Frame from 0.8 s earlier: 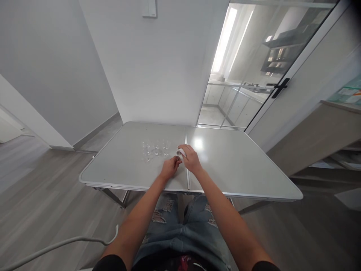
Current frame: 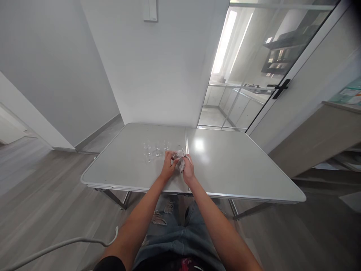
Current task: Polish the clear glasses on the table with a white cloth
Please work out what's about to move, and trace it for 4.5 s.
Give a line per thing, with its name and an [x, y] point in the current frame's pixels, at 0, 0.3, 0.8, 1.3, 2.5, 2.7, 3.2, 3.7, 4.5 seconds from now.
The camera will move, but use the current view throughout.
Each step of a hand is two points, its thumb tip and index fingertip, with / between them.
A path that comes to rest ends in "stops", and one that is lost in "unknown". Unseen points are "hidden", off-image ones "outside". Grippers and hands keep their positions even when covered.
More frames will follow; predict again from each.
white cloth: [182, 162] [178, 162] [183, 168] [185, 164] [189, 170] [188, 169] [182, 168] [182, 170] [186, 166]
left hand: [178, 159]/[178, 154] [174, 157]/[175, 152] [177, 160]/[179, 153] [179, 160]/[179, 154] [179, 160]/[180, 154] [177, 159]/[178, 152] [178, 159]/[178, 152] [178, 159]/[177, 152] [176, 158]/[171, 149]
right hand: [183, 156]/[182, 157] [178, 163]/[176, 158] [181, 166]/[180, 162] [183, 169]/[184, 166] [187, 163]/[185, 164] [186, 162]/[185, 162] [181, 168]/[183, 170] [179, 172]/[183, 172] [195, 159]/[194, 161]

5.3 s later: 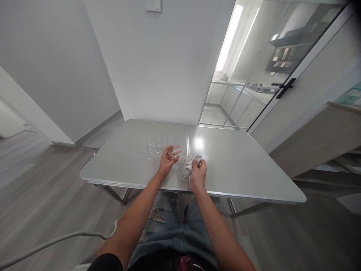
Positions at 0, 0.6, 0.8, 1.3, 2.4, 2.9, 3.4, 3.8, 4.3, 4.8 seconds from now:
white cloth: [190, 166] [192, 165] [192, 163] [186, 164] [206, 162] [204, 172] [201, 177] [201, 171] [186, 162] [187, 163]
clear stemmed glass: [177, 154] [178, 154] [178, 155] [180, 157] [204, 146] stops
clear stemmed glass: [169, 143] [169, 143] [169, 143] [169, 143] [168, 147] [168, 148] [169, 148] [172, 148] [176, 151] [173, 150]
left hand: [178, 158]/[174, 147] [178, 159]/[174, 147] [179, 159]/[175, 148] [181, 164]/[179, 150] [168, 153]/[163, 151] [170, 153]/[166, 150] [172, 153]/[169, 149] [175, 153]/[174, 153] [183, 159]/[177, 157] [176, 154]/[176, 157]
right hand: [194, 160]/[194, 161] [194, 160]/[195, 162] [198, 159]/[199, 159] [184, 163]/[184, 163] [201, 150]/[201, 149] [202, 159]/[202, 157] [200, 162]/[199, 162] [207, 165]/[209, 157] [193, 150]/[195, 150] [194, 158]/[193, 157]

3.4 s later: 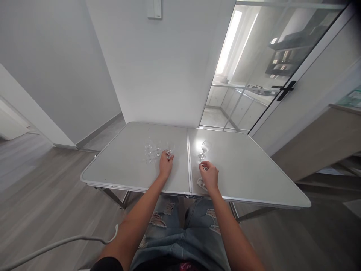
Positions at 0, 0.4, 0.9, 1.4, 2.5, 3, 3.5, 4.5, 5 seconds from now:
white cloth: [201, 181] [202, 174] [187, 165] [188, 166] [195, 164] [198, 175] [197, 172] [197, 172] [200, 165]
clear stemmed glass: [170, 151] [172, 151] [175, 154] [173, 153] [189, 165] [193, 173] [193, 172] [191, 171] [191, 168]
left hand: [172, 156]/[169, 151] [175, 155]/[174, 156] [183, 161]/[178, 160] [177, 156]/[176, 160] [188, 172]/[186, 161] [190, 179]/[191, 168] [190, 178]/[190, 168] [190, 177]/[189, 167] [189, 175]/[190, 165]
right hand: [200, 165]/[200, 164] [208, 168]/[210, 160] [193, 153]/[196, 153] [195, 161]/[194, 160] [196, 161]/[197, 159] [202, 183]/[198, 180] [201, 178]/[199, 173] [203, 179]/[203, 182] [200, 168]/[200, 166]

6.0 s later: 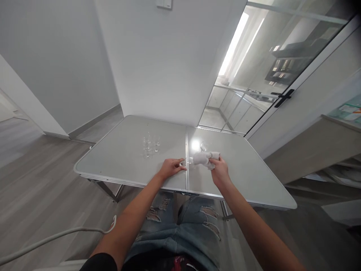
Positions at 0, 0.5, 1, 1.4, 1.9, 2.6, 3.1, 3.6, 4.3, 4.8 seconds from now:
white cloth: [205, 158] [186, 167] [186, 161] [179, 153] [185, 149] [179, 151] [185, 151] [181, 153] [183, 159] [183, 165]
clear stemmed glass: [194, 160] [184, 166] [182, 160] [184, 157] [187, 154] [186, 155] [185, 155] [180, 154] [175, 156] [175, 158]
left hand: [186, 169]/[185, 161] [183, 168]/[179, 170] [178, 157]/[179, 159] [178, 162]/[178, 163] [180, 163]/[181, 165] [176, 161]/[176, 164] [179, 161]/[180, 163] [178, 158]/[178, 158] [182, 161]/[177, 152] [180, 160]/[176, 152]
right hand: [209, 158]/[211, 153] [193, 171]/[182, 166] [191, 162]/[188, 155] [180, 165]/[170, 160] [188, 144]/[186, 147] [175, 163]/[168, 158] [191, 145]/[188, 147] [186, 153]/[187, 149] [189, 157]/[184, 161] [183, 168]/[183, 161]

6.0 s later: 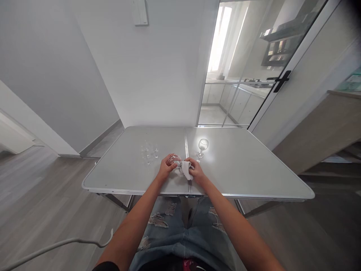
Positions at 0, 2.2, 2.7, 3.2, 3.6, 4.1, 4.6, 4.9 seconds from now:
white cloth: [186, 169] hidden [188, 159] [186, 159] [187, 159] [187, 159] [185, 162] [182, 162]
clear stemmed glass: [176, 161] [172, 159] [171, 157] [171, 158] [172, 159] [172, 158] [171, 158] [168, 157]
left hand: [177, 165]/[177, 157] [174, 160]/[170, 154] [175, 160]/[169, 153] [175, 161]/[170, 154] [176, 161]/[170, 154] [176, 161]/[170, 154] [175, 161]/[170, 154] [172, 158]/[167, 152]

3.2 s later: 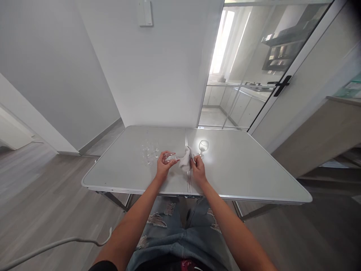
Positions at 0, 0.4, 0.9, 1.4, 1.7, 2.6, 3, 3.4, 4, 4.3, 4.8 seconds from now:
white cloth: [186, 160] [187, 159] [187, 159] [185, 162] [182, 162] [185, 166] [189, 167] [190, 168] [193, 173] [194, 179] [189, 181]
left hand: [176, 161]/[170, 154] [176, 161]/[171, 154] [176, 161]/[171, 154] [176, 161]/[170, 154] [172, 158]/[167, 152] [176, 161]/[171, 154] [175, 161]/[171, 154] [175, 161]/[171, 154] [168, 156]/[165, 152] [169, 157]/[165, 151] [174, 162]/[173, 153]
right hand: [192, 159]/[195, 164] [192, 159]/[195, 164] [192, 160]/[196, 164] [192, 160]/[196, 164] [192, 161]/[195, 166] [190, 161]/[190, 157] [192, 160]/[190, 160] [192, 161]/[191, 161] [194, 163]/[193, 169] [189, 166]/[190, 163] [180, 169]/[178, 169]

